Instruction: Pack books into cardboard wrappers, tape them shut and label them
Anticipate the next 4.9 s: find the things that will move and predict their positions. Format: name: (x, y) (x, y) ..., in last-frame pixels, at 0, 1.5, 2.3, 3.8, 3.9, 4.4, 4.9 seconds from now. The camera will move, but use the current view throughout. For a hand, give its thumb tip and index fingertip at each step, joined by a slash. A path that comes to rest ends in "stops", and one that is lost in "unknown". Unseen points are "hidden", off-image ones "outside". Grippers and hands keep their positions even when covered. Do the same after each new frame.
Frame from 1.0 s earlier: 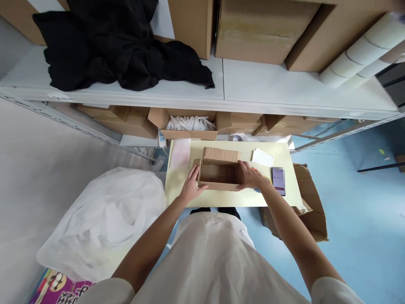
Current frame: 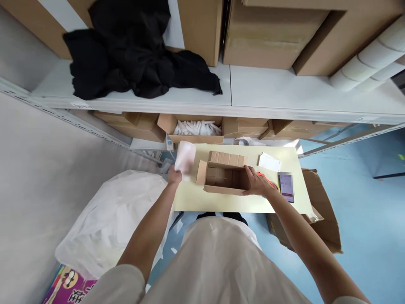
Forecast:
small brown cardboard box: (226, 175) (229, 180) (226, 174) (228, 178) (229, 180) (228, 185) (226, 187)
pale pink wrapped book: (185, 159) (226, 180) hidden hidden hidden hidden hidden
blue and orange tape dispenser: (267, 182) (266, 188) (272, 189) (271, 173) (271, 172) (242, 182) (241, 184)
left hand: (179, 171)/(178, 164) (215, 195)/(210, 171) (208, 179)/(204, 170) (219, 188)/(217, 171) (218, 191)/(217, 173) (219, 192)/(215, 175) (224, 177)/(226, 181)
right hand: (243, 193)/(244, 164) (259, 178)/(262, 165) (245, 180)/(251, 167) unknown

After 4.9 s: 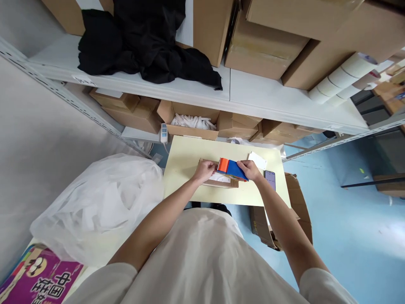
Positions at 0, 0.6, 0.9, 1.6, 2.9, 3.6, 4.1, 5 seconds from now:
small brown cardboard box: (218, 176) (218, 176) (218, 176) (220, 174) (222, 168) (218, 170) (222, 170) (218, 171)
blue and orange tape dispenser: (232, 169) (235, 170) (232, 170) (231, 170) (250, 174) (246, 174) (251, 172) (252, 178)
left hand: (216, 166)/(218, 170) (192, 165)/(191, 169) (195, 169)/(197, 170) (208, 188)/(214, 159) (239, 185)/(242, 163) (234, 190)/(242, 179) (238, 190)/(242, 171) (203, 175)/(199, 170)
right hand: (237, 162)/(245, 171) (237, 164)/(245, 173) (235, 164)/(241, 173) (233, 163)/(239, 171) (249, 169)/(252, 178) (243, 170)/(245, 174) (254, 175)/(255, 179) (230, 179)/(234, 169)

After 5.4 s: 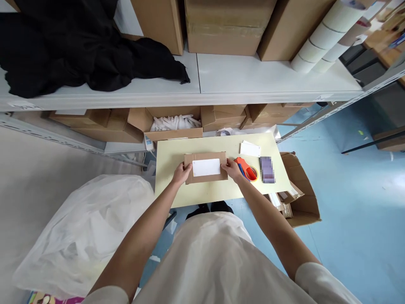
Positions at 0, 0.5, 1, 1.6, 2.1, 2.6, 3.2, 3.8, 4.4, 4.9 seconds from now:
small brown cardboard box: (206, 167) (211, 161) (215, 159) (222, 158) (222, 158) (208, 169) (202, 172) (201, 171) (216, 160) (217, 164)
blue and orange tape dispenser: (246, 170) (246, 167) (243, 165) (245, 168) (246, 163) (243, 188) (235, 188) (232, 188) (232, 163) (233, 160)
left hand: (191, 165)/(188, 165) (209, 166)/(203, 148) (219, 174)/(215, 153) (243, 157)/(240, 159) (240, 155)/(234, 156) (219, 161)/(218, 159) (220, 168)/(215, 166) (211, 170)/(213, 165) (219, 161)/(222, 147) (221, 165)/(221, 147)
right hand: (220, 165)/(220, 161) (239, 175)/(242, 168) (240, 174)/(240, 173) (249, 174)/(248, 177) (250, 167)/(248, 175) (241, 185)/(239, 193) (233, 185)/(229, 190) (232, 185)/(227, 190) (235, 160)/(229, 163) (235, 167)/(232, 156)

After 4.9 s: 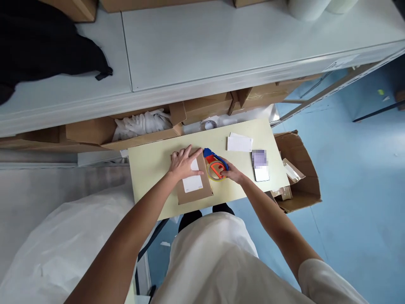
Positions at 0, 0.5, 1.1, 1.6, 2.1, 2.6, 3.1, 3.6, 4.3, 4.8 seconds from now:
small brown cardboard box: (192, 177) (189, 175) (176, 173) (175, 171) (178, 175) (180, 176) (179, 169) (178, 168) (172, 169) (172, 170)
blue and orange tape dispenser: (216, 165) (221, 179) (220, 185) (214, 178) (216, 170) (213, 184) (208, 157) (211, 204) (212, 162) (222, 174)
left hand: (202, 173)/(201, 149) (196, 166)/(188, 146) (196, 173)/(193, 157) (192, 164)/(180, 149) (193, 171)/(185, 152) (192, 169)/(175, 152) (192, 173)/(183, 152) (191, 171)/(182, 151) (196, 174)/(186, 151) (197, 177)/(190, 152)
right hand: (220, 173)/(217, 156) (227, 186)/(218, 169) (225, 197)/(219, 178) (216, 190)/(215, 170) (223, 178)/(216, 161) (216, 196)/(217, 177) (211, 168)/(207, 151) (216, 217)/(214, 195) (217, 170)/(209, 155) (232, 176)/(216, 167)

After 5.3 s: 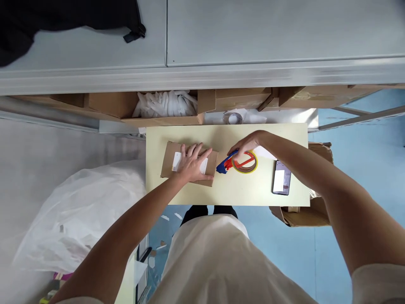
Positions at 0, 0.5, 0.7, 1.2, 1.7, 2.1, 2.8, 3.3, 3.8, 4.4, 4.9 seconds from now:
small brown cardboard box: (189, 164) (190, 164) (190, 165) (190, 165) (191, 168) (196, 168) (197, 169) (203, 184) (207, 177) stops
blue and orange tape dispenser: (238, 161) (234, 157) (234, 158) (241, 177) (261, 156) outside outside stops
left hand: (213, 179)/(211, 149) (213, 178)/(211, 150) (213, 179)/(212, 151) (215, 177)/(212, 150) (177, 168)/(163, 153) (178, 171)/(171, 158) (181, 194)/(176, 174) (179, 193)/(180, 181) (183, 180)/(187, 179) (212, 193)/(214, 180) (245, 181)/(245, 171)
right hand: (237, 155)/(229, 150) (227, 151)/(219, 144) (230, 156)/(222, 152) (242, 179)/(230, 173) (293, 222)/(299, 171) (262, 30)/outside (224, 186)/(230, 161) (225, 194)/(225, 182) (230, 184)/(231, 176) (245, 178)/(247, 167) (263, 161)/(260, 149)

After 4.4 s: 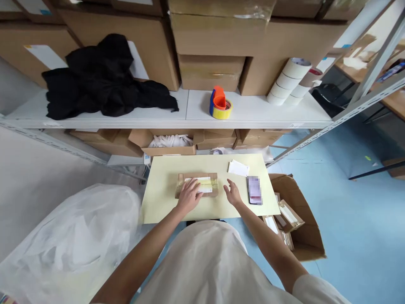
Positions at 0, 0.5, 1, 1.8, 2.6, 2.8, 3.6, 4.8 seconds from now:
white label sheet: (238, 170) (237, 170) (233, 169) (223, 165) (223, 167) (221, 163) (216, 178) (187, 200)
left hand: (201, 193)/(203, 186) (224, 184)/(224, 179) (232, 167)/(227, 162) (236, 162)/(234, 167) (233, 161)/(231, 165) (230, 158)/(227, 160) (212, 177)/(211, 174) (167, 216)/(172, 217)
right hand: (225, 186)/(227, 180) (239, 178)/(236, 171) (237, 174)/(234, 174) (236, 167)/(234, 167) (237, 172)/(234, 167) (239, 173)/(238, 172) (226, 172)/(225, 171) (181, 226)/(169, 222)

